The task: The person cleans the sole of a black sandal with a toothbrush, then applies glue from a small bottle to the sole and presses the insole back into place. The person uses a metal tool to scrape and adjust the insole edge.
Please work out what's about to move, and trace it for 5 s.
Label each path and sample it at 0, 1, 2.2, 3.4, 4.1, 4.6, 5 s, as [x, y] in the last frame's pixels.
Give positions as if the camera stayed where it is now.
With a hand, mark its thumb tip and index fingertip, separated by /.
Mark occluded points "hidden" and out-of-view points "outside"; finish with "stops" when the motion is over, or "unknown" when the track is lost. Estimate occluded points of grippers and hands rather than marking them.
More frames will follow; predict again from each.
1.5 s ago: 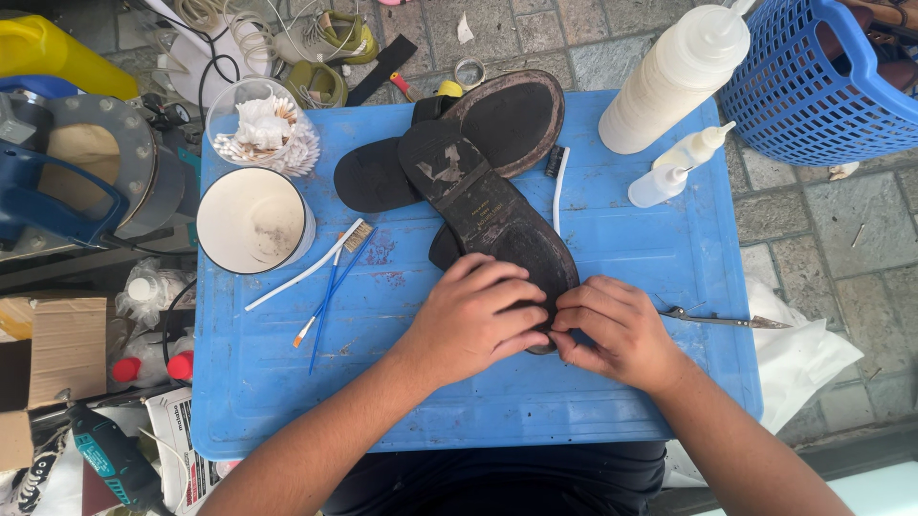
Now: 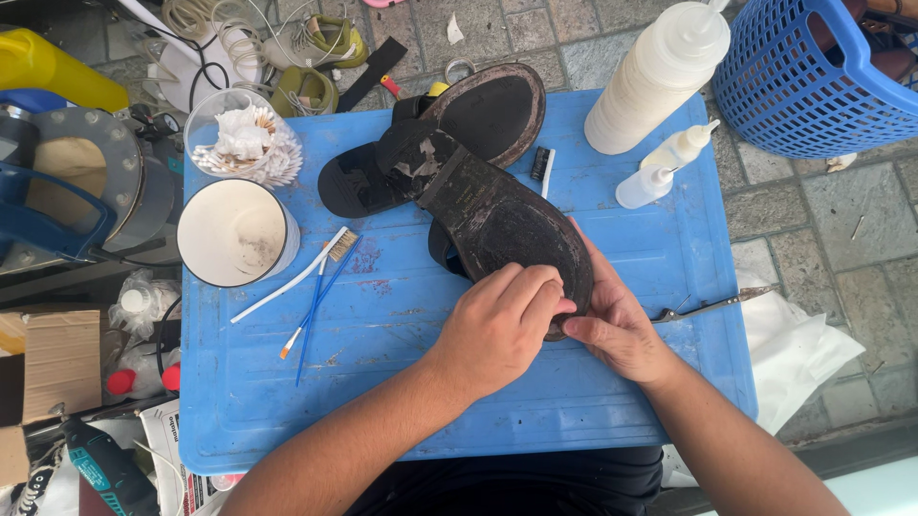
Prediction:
torn black rubber sole layer: [534, 251] [538, 256] [527, 255] [512, 250] [518, 250] [520, 248] [525, 246]
left hand: [574, 307]/[552, 296] [568, 342]/[552, 289] [536, 288]/[533, 288] [546, 309]/[545, 268] [538, 285]/[530, 276] [546, 274]/[534, 270] [545, 267]/[539, 263]
right hand: [571, 331]/[568, 225] [597, 327]/[568, 225] [547, 332]/[557, 236] [558, 317]/[552, 243] [542, 322]/[552, 251] stops

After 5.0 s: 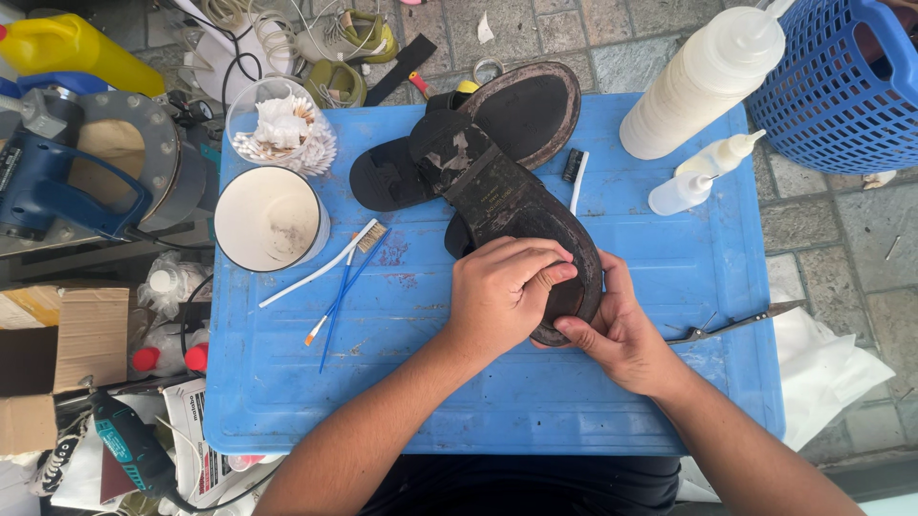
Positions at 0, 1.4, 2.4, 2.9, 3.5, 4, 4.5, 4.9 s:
small clear glue bottle with needle tip: [677, 195] [677, 195] [601, 329] [603, 323] [628, 323] [629, 322] [651, 315] [657, 265]
torn black rubber sole layer: [551, 244] [542, 247] [558, 264] [556, 262] [561, 260] stops
left hand: [570, 265]/[564, 261] [559, 310]/[578, 277] [586, 281]/[588, 268] [583, 277]/[586, 266] [585, 265]/[582, 260] [591, 252]/[588, 243] [537, 297]/[559, 260] [541, 276]/[552, 265]
right hand: [562, 321]/[575, 251] [659, 225]/[712, 206] [582, 345]/[598, 298] [582, 332]/[602, 299] [606, 327]/[630, 301] [603, 329]/[628, 301] [634, 334]/[648, 291] [652, 287]/[679, 250]

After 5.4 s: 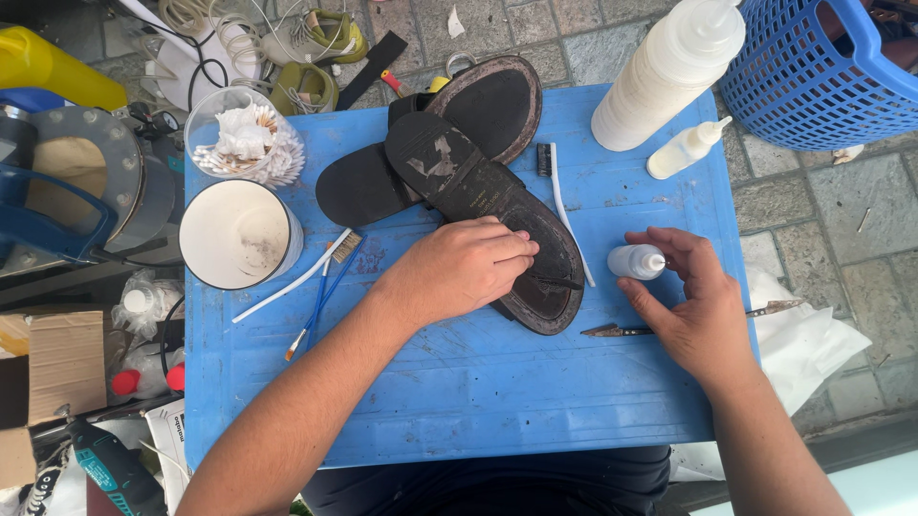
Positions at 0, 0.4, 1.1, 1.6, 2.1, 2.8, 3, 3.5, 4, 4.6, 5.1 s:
torn black rubber sole layer: [548, 258] [552, 264] [542, 259] [529, 264] [528, 244] stops
left hand: [513, 277]/[524, 263] [515, 267]/[524, 257] [506, 271]/[509, 256] [502, 269]/[506, 254] [503, 268]/[510, 248] [505, 252]/[502, 244] [507, 254]/[505, 244] [504, 260]/[510, 245] [504, 246]/[505, 237] [505, 251]/[517, 237] [509, 233]/[507, 229]
right hand: [622, 283]/[655, 234] [621, 283]/[648, 238] [606, 335]/[656, 279] [515, 286]/[525, 250] [514, 267]/[523, 262] [524, 265]/[535, 257] [508, 265]/[529, 257] [512, 255]/[527, 256] [513, 264]/[531, 260] [517, 253]/[533, 258] [520, 251]/[537, 253]

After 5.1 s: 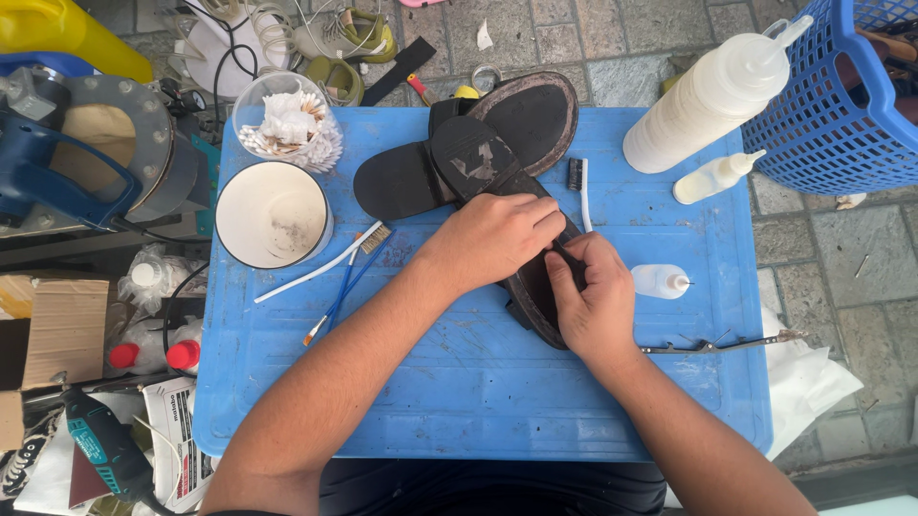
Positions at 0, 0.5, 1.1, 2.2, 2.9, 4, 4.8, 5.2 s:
torn black rubber sole layer: [559, 255] [554, 243] [564, 241] [531, 303] [525, 298] [532, 308] hidden hidden
left hand: [540, 237]/[539, 233] [537, 244]/[558, 222] [551, 243]/[566, 219] [558, 220]/[568, 198] [559, 219]/[566, 209] [560, 221]/[565, 211] [601, 282]/[568, 245] [563, 277]/[558, 261]
right hand: [549, 256]/[566, 259] [541, 250]/[560, 263] [555, 248]/[568, 274] [547, 241]/[569, 273] [559, 274]/[584, 312] [567, 315]/[581, 348] [591, 319]/[587, 305] [596, 287]/[588, 257]

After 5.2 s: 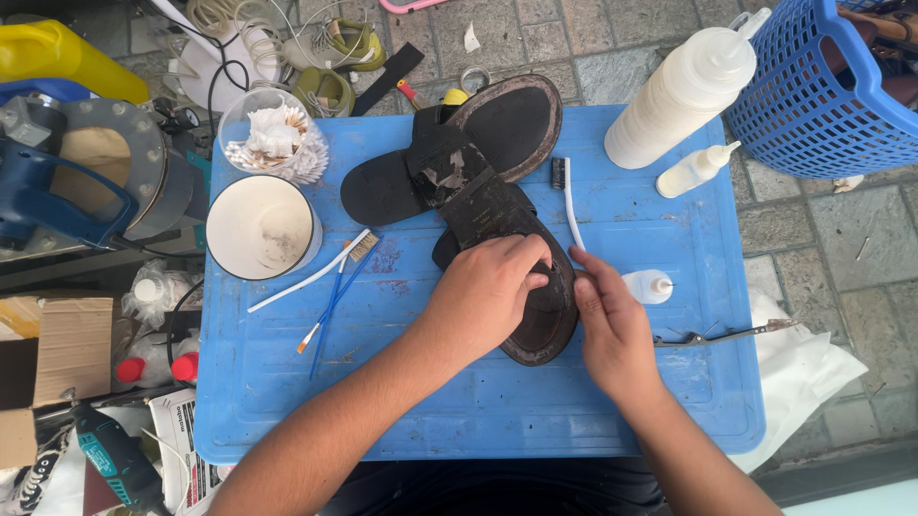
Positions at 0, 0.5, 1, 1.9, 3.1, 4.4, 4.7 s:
black sandal with worn heel patch: [496, 232] [482, 239] stops
small clear glue bottle with needle tip: [648, 287] [648, 287] [648, 287] [648, 287] [648, 287] [648, 287] [606, 306]
left hand: [546, 278]/[540, 262] [532, 293]/[525, 272] [529, 304]/[534, 288] [531, 284]/[521, 288] [509, 284]/[508, 292] [509, 339]/[496, 307] [503, 322]/[496, 308]
right hand: [581, 286]/[573, 256] [552, 278]/[538, 256] [546, 276]/[533, 257] [542, 280]/[531, 261] [540, 282]/[532, 261] [615, 320]/[668, 265] [596, 326]/[613, 277]

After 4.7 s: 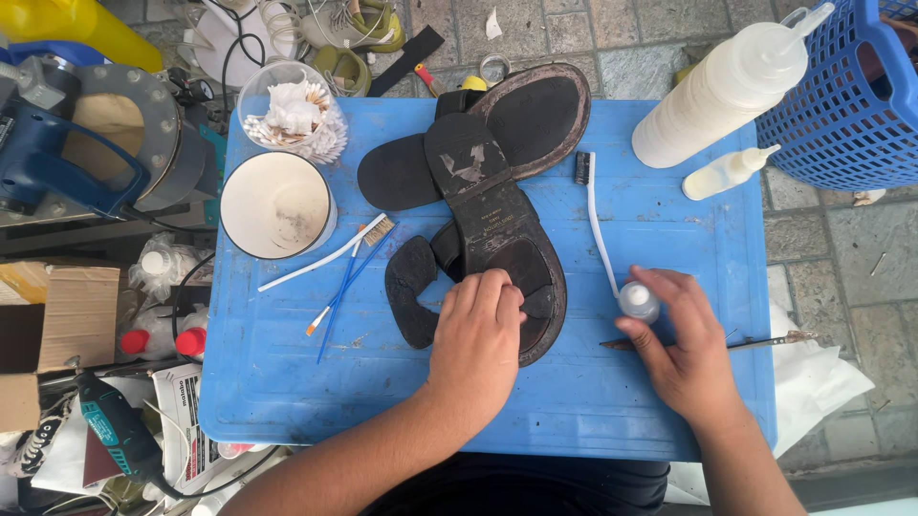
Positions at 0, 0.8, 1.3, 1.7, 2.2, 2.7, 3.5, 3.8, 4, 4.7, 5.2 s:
small clear glue bottle with needle tip: [640, 302] [632, 314] [605, 349] [595, 348] [591, 344] [597, 344] [606, 352] [613, 348] [615, 346] [631, 336] [633, 338]
left hand: [521, 313]/[514, 298] [521, 307]/[522, 302] [541, 296]/[555, 293] [531, 304]/[541, 300] [557, 293]/[565, 288] [561, 292]/[571, 274] [551, 314]/[565, 292] [551, 302]/[553, 297] [547, 302]/[533, 298] [577, 315]/[565, 271] [554, 310]/[559, 285]
right hand: [616, 322]/[638, 272] [610, 340]/[624, 291] [583, 364]/[605, 320] [572, 361]/[592, 318] [568, 354]/[592, 316] [574, 352]/[600, 317] [582, 357]/[609, 324] [589, 358]/[612, 319] [590, 355]/[615, 319] [607, 349]/[639, 311] [608, 349]/[636, 312]

